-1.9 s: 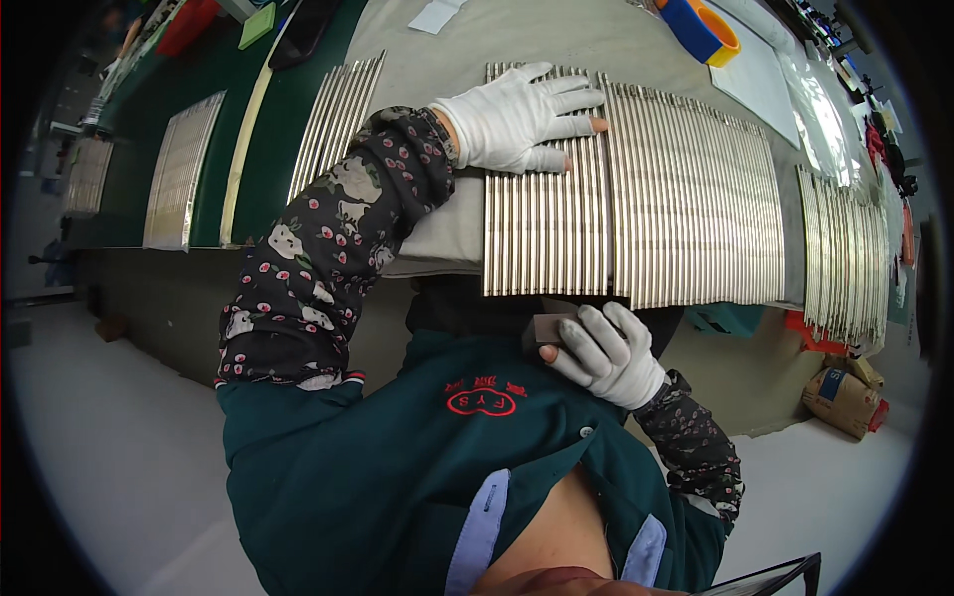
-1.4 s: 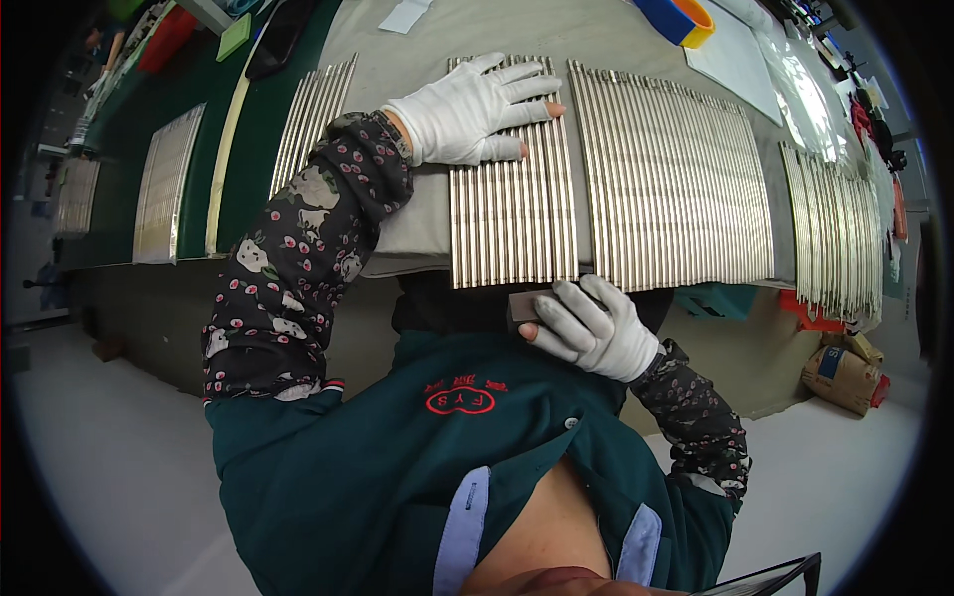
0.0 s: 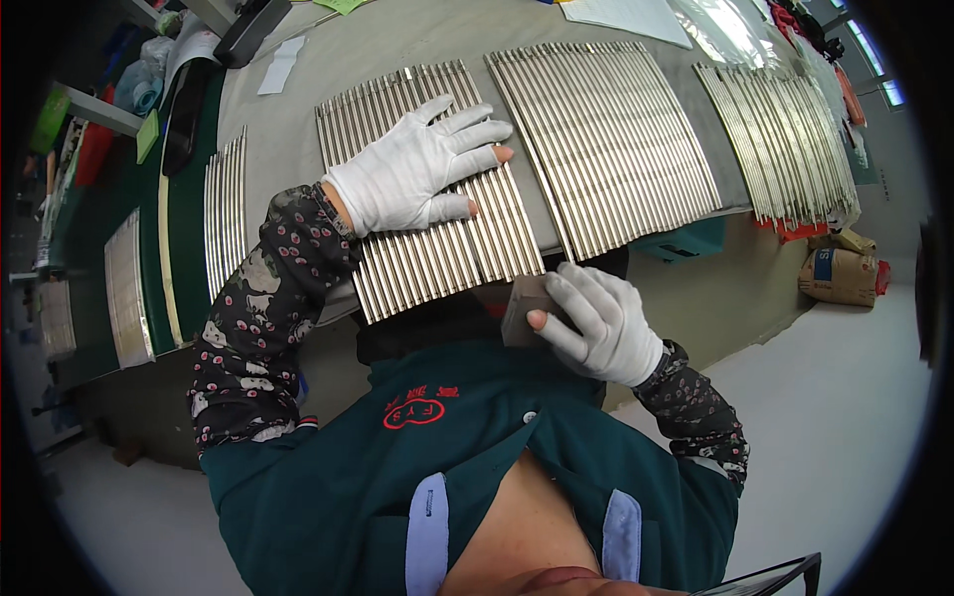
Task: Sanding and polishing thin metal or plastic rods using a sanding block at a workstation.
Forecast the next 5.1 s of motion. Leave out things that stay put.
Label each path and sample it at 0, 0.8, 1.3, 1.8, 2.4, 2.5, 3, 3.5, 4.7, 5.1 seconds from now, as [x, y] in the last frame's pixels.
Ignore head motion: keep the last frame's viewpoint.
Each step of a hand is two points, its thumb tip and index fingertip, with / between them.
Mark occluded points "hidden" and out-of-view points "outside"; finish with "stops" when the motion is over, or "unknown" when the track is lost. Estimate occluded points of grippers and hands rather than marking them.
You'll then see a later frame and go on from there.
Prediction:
dark brown sanding block: [528, 310] [727, 255] [721, 98] [704, 97] [704, 92] [709, 103] [588, 87] [575, 77] [599, 75] [606, 179]
large batch of shiny metal rods: [432, 194] [453, 182] stops
left hand: [480, 220]/[506, 149] [511, 206]/[545, 113] unknown
right hand: [551, 321]/[538, 310] [703, 271]/[758, 235] [704, 106]/[731, 94] [702, 107]/[720, 85] [689, 105]/[719, 84] [696, 117]/[726, 96] [588, 106]/[605, 61] [564, 106]/[571, 62] [593, 104]/[600, 59] [584, 219]/[608, 149]

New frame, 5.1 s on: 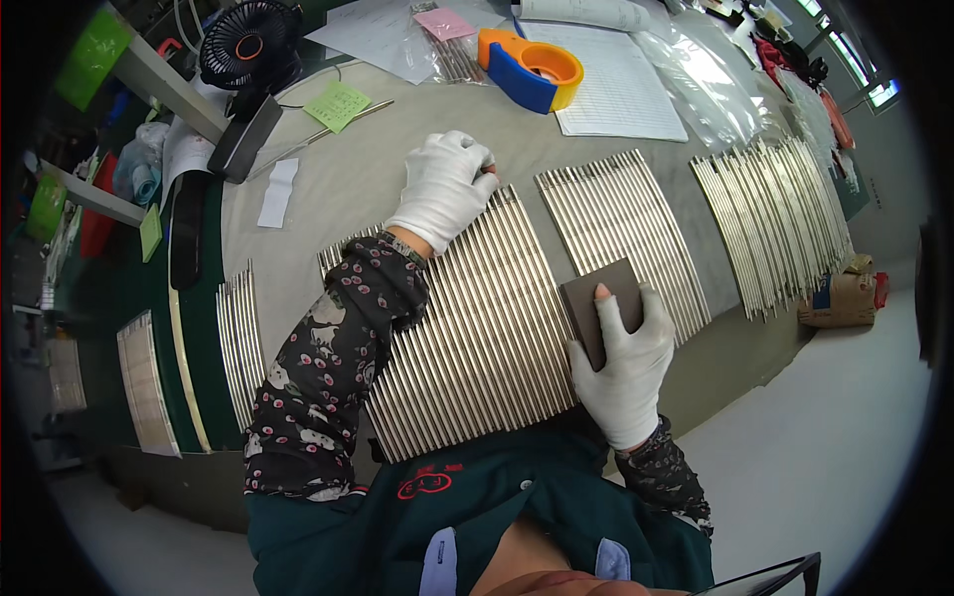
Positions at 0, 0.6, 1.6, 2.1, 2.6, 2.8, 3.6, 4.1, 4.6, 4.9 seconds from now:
dark brown sanding block: [602, 310] [601, 309] [568, 202] [582, 209] [583, 198] [593, 204] [613, 274] [547, 223] [528, 215] [562, 218]
left hand: [493, 182]/[487, 170] [512, 186]/[497, 179] [510, 180]/[502, 173] [510, 177]/[503, 169] [507, 176]/[499, 166] [510, 180]/[500, 168] [537, 416]/[571, 349] [541, 411]/[561, 346] [543, 412]/[561, 351] [546, 412]/[577, 344]
right hand: [581, 344]/[604, 286] [573, 344]/[597, 290] [543, 247]/[556, 197] [565, 243]/[585, 192] [561, 230]/[581, 183] [582, 228]/[603, 181] [606, 304]/[624, 250] [534, 261]/[543, 209] [510, 255]/[518, 204] [566, 241]/[574, 191]

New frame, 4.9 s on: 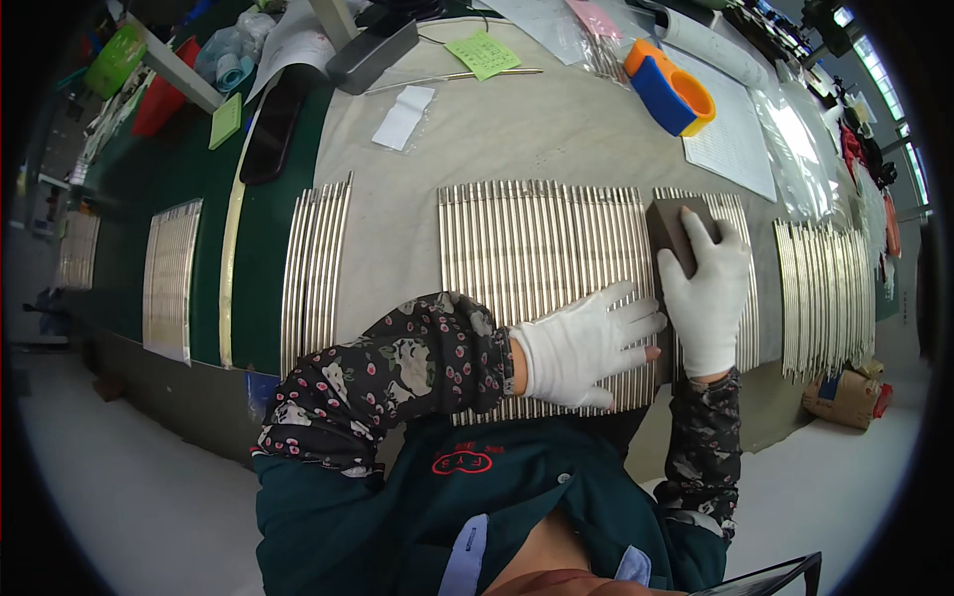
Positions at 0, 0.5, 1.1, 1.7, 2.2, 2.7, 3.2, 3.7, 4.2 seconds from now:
dark brown sanding block: [681, 234] [718, 281] [614, 176] [697, 181] [776, 240] [782, 250] stops
large batch of shiny metal rods: [546, 295] [539, 285] [534, 289] [537, 291] [531, 291] [584, 300] [588, 298] [604, 303] [597, 302]
left hand: [609, 407]/[654, 352] [583, 400]/[629, 349] [603, 405]/[622, 353] [584, 398]/[631, 347] [503, 433]/[543, 377] [473, 416]/[487, 318] [452, 374]/[448, 285] [444, 373]/[434, 280] [437, 366]/[426, 279]
right hand: [676, 255]/[696, 214] [710, 304]/[732, 263] [595, 208]/[608, 164] [692, 200]/[706, 163] [753, 258]/[784, 218] [607, 345]/[636, 265] [682, 354]/[713, 288] [736, 333]/[740, 326] [722, 344]/[722, 334]

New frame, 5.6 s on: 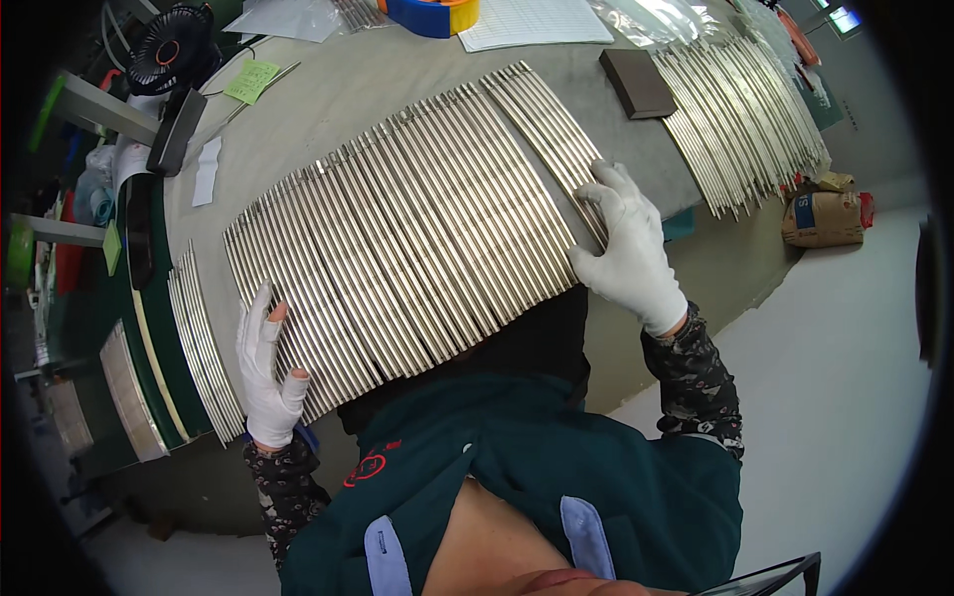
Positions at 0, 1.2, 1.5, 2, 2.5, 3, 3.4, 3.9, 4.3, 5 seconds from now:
large batch of shiny metal rods: [405, 250] [373, 262] [364, 269] [353, 274] [342, 280] [323, 291] [311, 297] [306, 301] [298, 305] [328, 280]
right hand: [586, 240]/[589, 195] [558, 263]/[548, 200] [545, 268]/[527, 206] [529, 282]/[501, 271] [511, 304]/[484, 300] [492, 304]/[460, 300] [467, 306]/[442, 301] [453, 309]/[421, 303] [422, 312]/[405, 300] [387, 310]/[363, 301]

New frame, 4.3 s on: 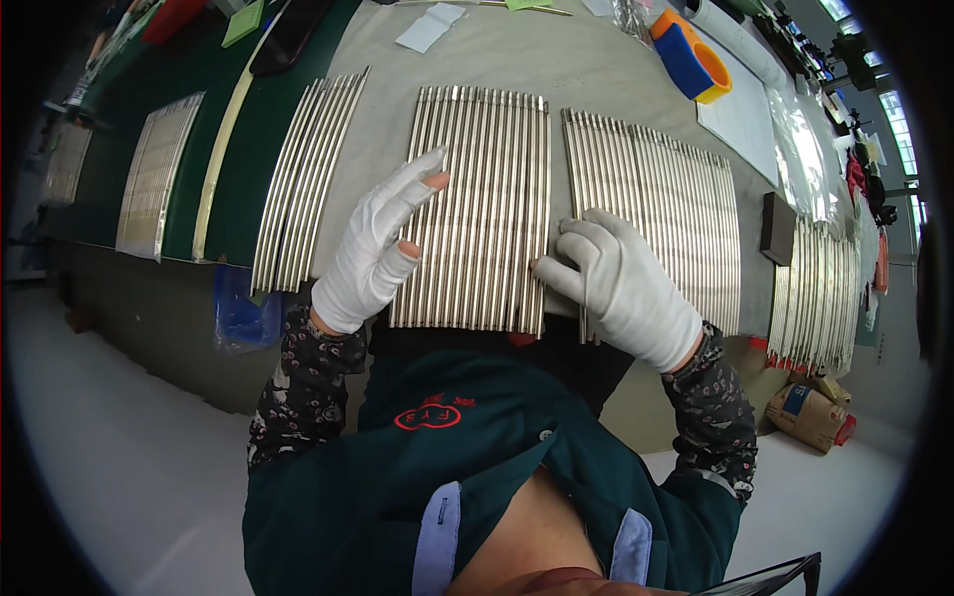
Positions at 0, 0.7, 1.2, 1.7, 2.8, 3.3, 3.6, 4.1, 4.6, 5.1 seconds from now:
large batch of shiny metal rods: [477, 209] [529, 210] [541, 214] [561, 211] [564, 203] [586, 211] [586, 211] [581, 218] stops
left hand: [416, 251]/[443, 172] [418, 253]/[444, 169] [411, 248]/[442, 171] [394, 234]/[438, 164] [386, 214]/[369, 193] [343, 201]/[328, 207] [424, 238]/[411, 232] [483, 362]/[485, 249] [477, 362]/[497, 257] [485, 108]/[487, 90]
right hand: [567, 290]/[564, 271] [540, 269]/[526, 246] [520, 261]/[501, 246] [506, 249]/[484, 234] [492, 244]/[470, 227] [595, 260]/[577, 233] [588, 273]/[578, 240] [507, 362]/[512, 265] [505, 353]/[506, 264] [509, 346]/[510, 276]

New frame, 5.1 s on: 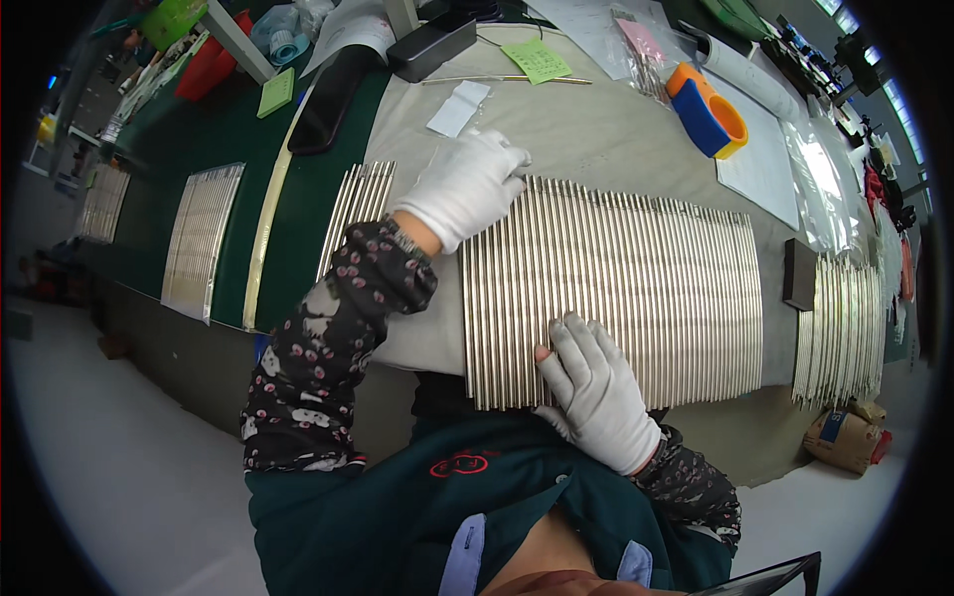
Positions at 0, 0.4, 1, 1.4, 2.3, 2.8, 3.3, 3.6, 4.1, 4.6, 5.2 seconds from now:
dark brown sanding block: [799, 274] [799, 274] [799, 274] [799, 274] [799, 274] [799, 274] [799, 274] [796, 261] [789, 321] [791, 318] [773, 318]
single thin metal rod: hidden hidden [550, 277] [573, 258] [775, 340] [765, 337] [773, 352] [772, 346] [772, 341] stops
left hand: [518, 190]/[519, 170] [524, 171]/[516, 167] [536, 165]/[534, 146] [596, 239]/[574, 224] [771, 260]/[765, 275] [762, 269]/[756, 276] [761, 273]/[754, 280] stops
right hand: [545, 413]/[545, 352] [537, 406]/[542, 348] [538, 386]/[541, 352] [506, 398]/[521, 353] [730, 403]/[732, 385] [734, 399]/[733, 386] [791, 296]/[821, 289] [778, 276]/[809, 262] [768, 339]/[798, 312] stops

